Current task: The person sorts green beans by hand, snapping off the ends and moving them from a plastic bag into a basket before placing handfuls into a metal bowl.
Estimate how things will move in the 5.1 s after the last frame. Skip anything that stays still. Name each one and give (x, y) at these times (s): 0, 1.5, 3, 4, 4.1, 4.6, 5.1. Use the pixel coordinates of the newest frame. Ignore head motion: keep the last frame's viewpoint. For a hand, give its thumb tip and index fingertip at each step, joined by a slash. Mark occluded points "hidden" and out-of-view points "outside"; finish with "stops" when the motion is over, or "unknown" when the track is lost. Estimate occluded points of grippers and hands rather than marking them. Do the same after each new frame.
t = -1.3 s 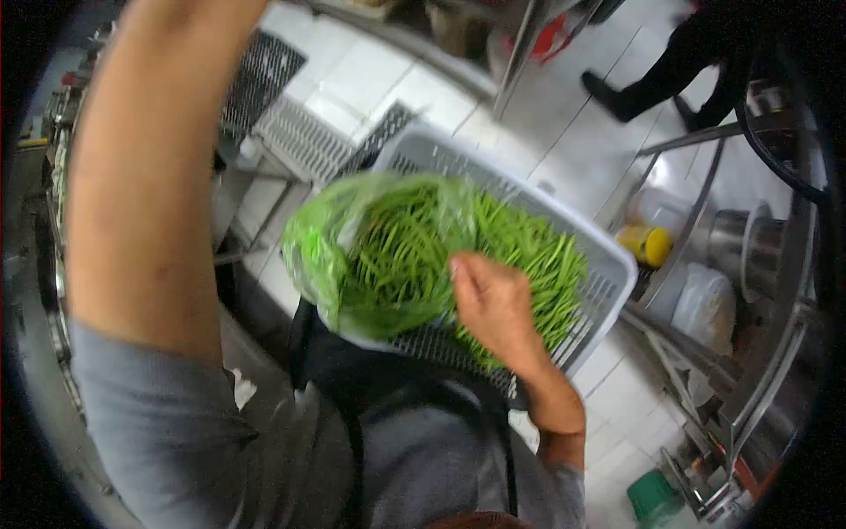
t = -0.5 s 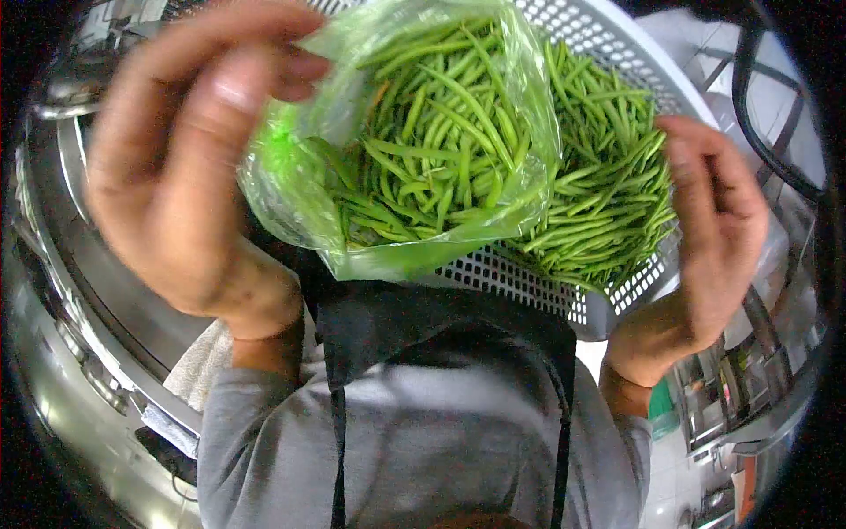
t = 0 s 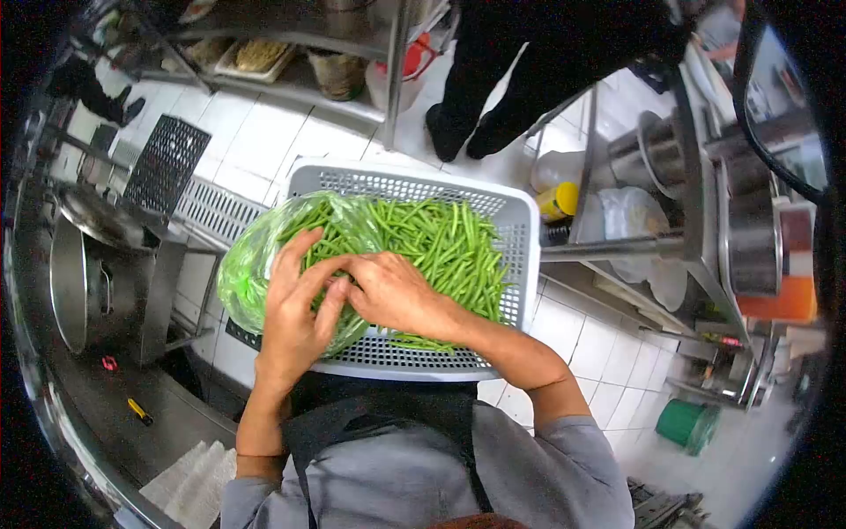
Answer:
grey perforated plastic basket: (407, 271) (401, 279) (357, 282) (351, 293) (345, 294) stops
green plastic bag of beans: (304, 268) (299, 288) (288, 311) (265, 310) (282, 304) (282, 308) (283, 314)
left hand: (341, 283)/(341, 263) (268, 278)/(281, 250) (255, 302)/(228, 282) (229, 285)/(233, 291) (248, 287)/(246, 291) (258, 298)/(252, 304) (252, 314)/(249, 308)
right hand: (340, 284)/(343, 265) (598, 7)/outside (452, 170)/(451, 181) (413, 189)/(418, 166) (413, 200)/(418, 171) (435, 166)/(439, 145) (489, 158)/(493, 139)

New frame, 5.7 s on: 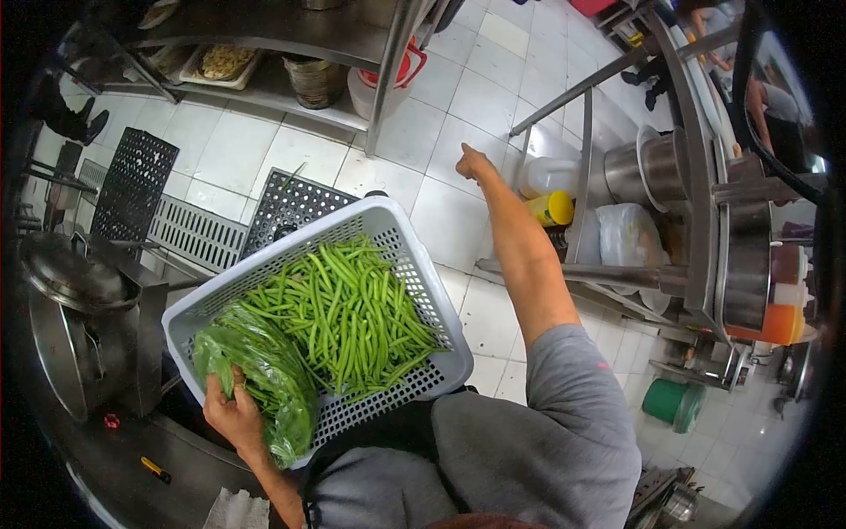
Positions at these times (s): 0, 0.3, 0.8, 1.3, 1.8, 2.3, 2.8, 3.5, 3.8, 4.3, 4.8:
green plastic bag of beans: (258, 377) (260, 373) (260, 374) (259, 375) (264, 362) (258, 352) (258, 351) (247, 375) (253, 374) (252, 372) (273, 359)
left hand: (231, 374)/(226, 379) (235, 368)/(229, 377) (236, 375)/(229, 387) (234, 375)/(227, 392) (229, 366)/(224, 370) (228, 352)/(222, 347) (231, 359)/(224, 352) (171, 389)/(184, 387) (179, 391)/(188, 397) (197, 409)/(165, 379) (241, 393)/(217, 374)
right hand: (464, 170)/(464, 150) (465, 171)/(465, 148) (466, 172)/(467, 151) (467, 174)/(469, 152) (439, 138)/(434, 128) unknown

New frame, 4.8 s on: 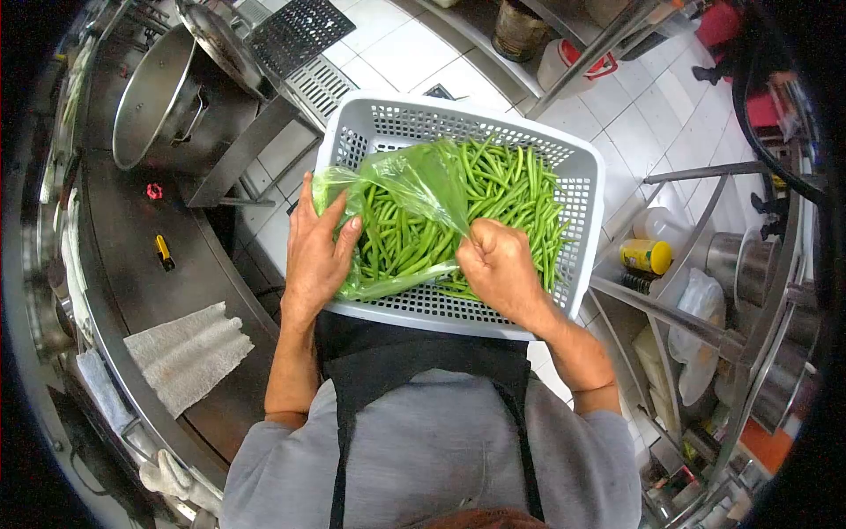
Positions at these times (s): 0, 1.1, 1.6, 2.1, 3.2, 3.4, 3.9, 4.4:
green plastic bag of beans: (394, 218) (376, 209) (376, 209) (376, 209) (378, 210) (363, 212) stops
left hand: (354, 221)/(338, 193) (414, 230)/(423, 193) (362, 244)/(355, 226) (349, 249)/(340, 235) (374, 283)/(356, 208) (368, 234)/(353, 207) (384, 211)/(370, 200) (328, 198)/(326, 180)
right hand: (468, 242)/(485, 254) (559, 225)/(549, 210) (473, 245)/(477, 229) (445, 187)/(430, 173) (457, 266)/(455, 265) (440, 229)/(438, 223) (442, 200)/(440, 178) (427, 196)/(420, 187)

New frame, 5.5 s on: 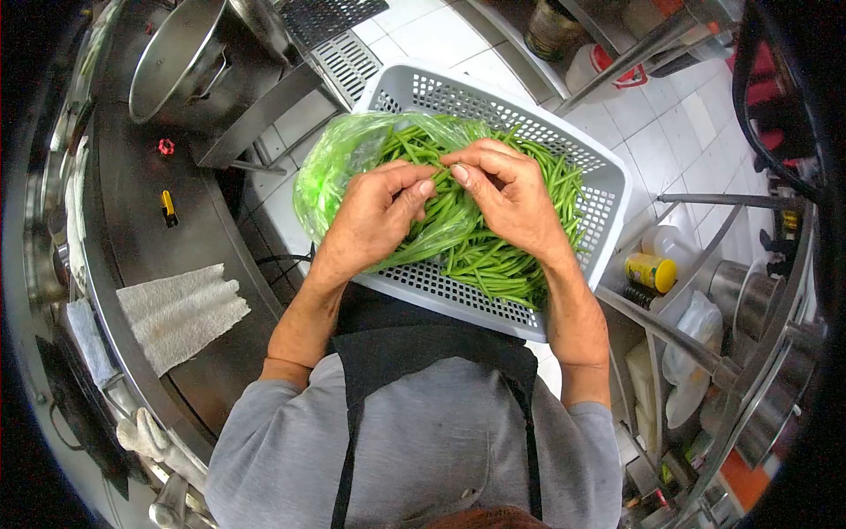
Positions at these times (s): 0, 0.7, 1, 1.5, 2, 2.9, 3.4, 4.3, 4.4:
small bunch of green beans: hidden hidden hidden hidden hidden (391, 162) (411, 166) (398, 152) (398, 152)
left hand: (427, 186)/(436, 180) (419, 195)/(421, 185) (420, 197)/(421, 187) (421, 183)/(418, 176) (425, 185)/(423, 177) (363, 141)/(377, 132) (405, 163)/(408, 143) (368, 137)/(378, 121) (369, 136)/(378, 120)
right hand: (460, 172)/(448, 157) (440, 197)/(438, 185) (447, 194)/(452, 187) (514, 140)/(499, 135) (456, 190)/(451, 178) (455, 175)/(438, 184) (440, 194)/(429, 205) (447, 188)/(428, 193) (445, 189)/(430, 193)

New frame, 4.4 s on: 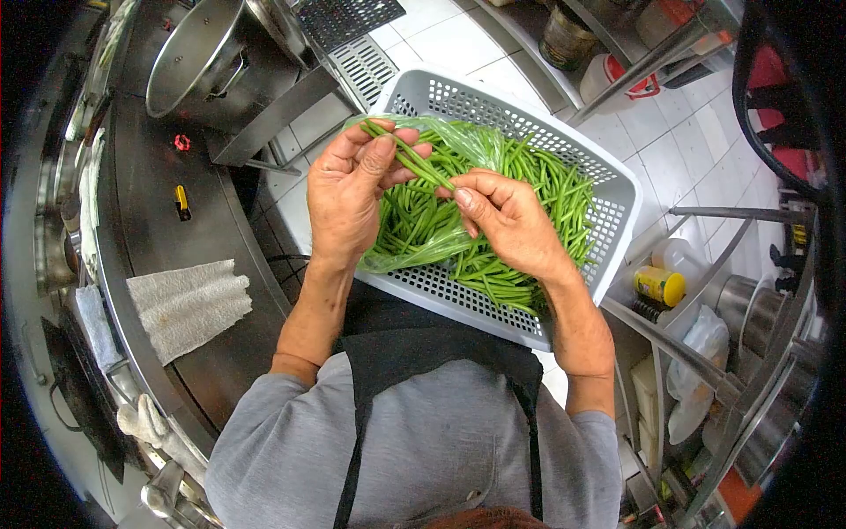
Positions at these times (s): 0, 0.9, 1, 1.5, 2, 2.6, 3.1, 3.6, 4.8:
small bunch of green beans: (411, 156) (402, 142) (402, 142) (368, 128) (379, 119) (435, 187) (390, 191) (412, 178) (413, 155)
left hand: (383, 140)/(392, 124) (403, 152)/(412, 142) (402, 152)/(411, 141) (375, 134)/(384, 120) (402, 116)/(396, 114) (434, 192)/(439, 181) (368, 200)/(370, 186) (396, 186)/(399, 173) (432, 161)/(430, 147)
right hand: (455, 195)/(441, 198) (506, 134)/(494, 157) (514, 129)/(507, 156) (501, 136)/(489, 156) (482, 166)/(470, 177) (484, 165)/(476, 164) (458, 185)/(453, 180) (470, 192)/(470, 184) (458, 189)/(444, 204)

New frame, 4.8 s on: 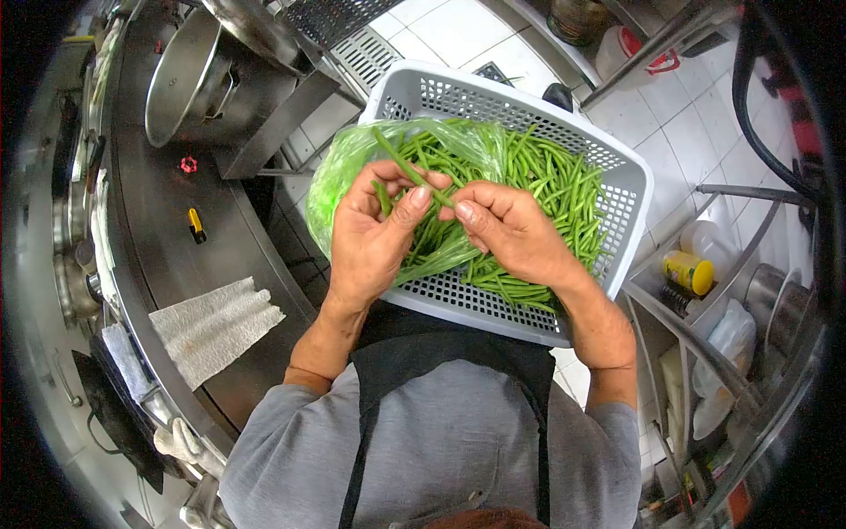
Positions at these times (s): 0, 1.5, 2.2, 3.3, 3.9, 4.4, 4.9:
small bunch of green beans: (403, 176) (339, 216) (389, 215) (401, 198) (404, 210) (368, 188) (301, 215)
left hand: (421, 185)/(420, 166) (378, 206)/(370, 234) (425, 215)/(422, 216) (419, 194)/(428, 227) (408, 168)/(434, 179) (354, 150)/(374, 143) (275, 206)/(298, 189)
right hand: (458, 207)/(445, 223) (521, 162)/(505, 170) (529, 175)/(509, 176) (463, 210)/(454, 193) (512, 161)/(489, 163) (443, 214)/(425, 231) (497, 174)/(481, 185)

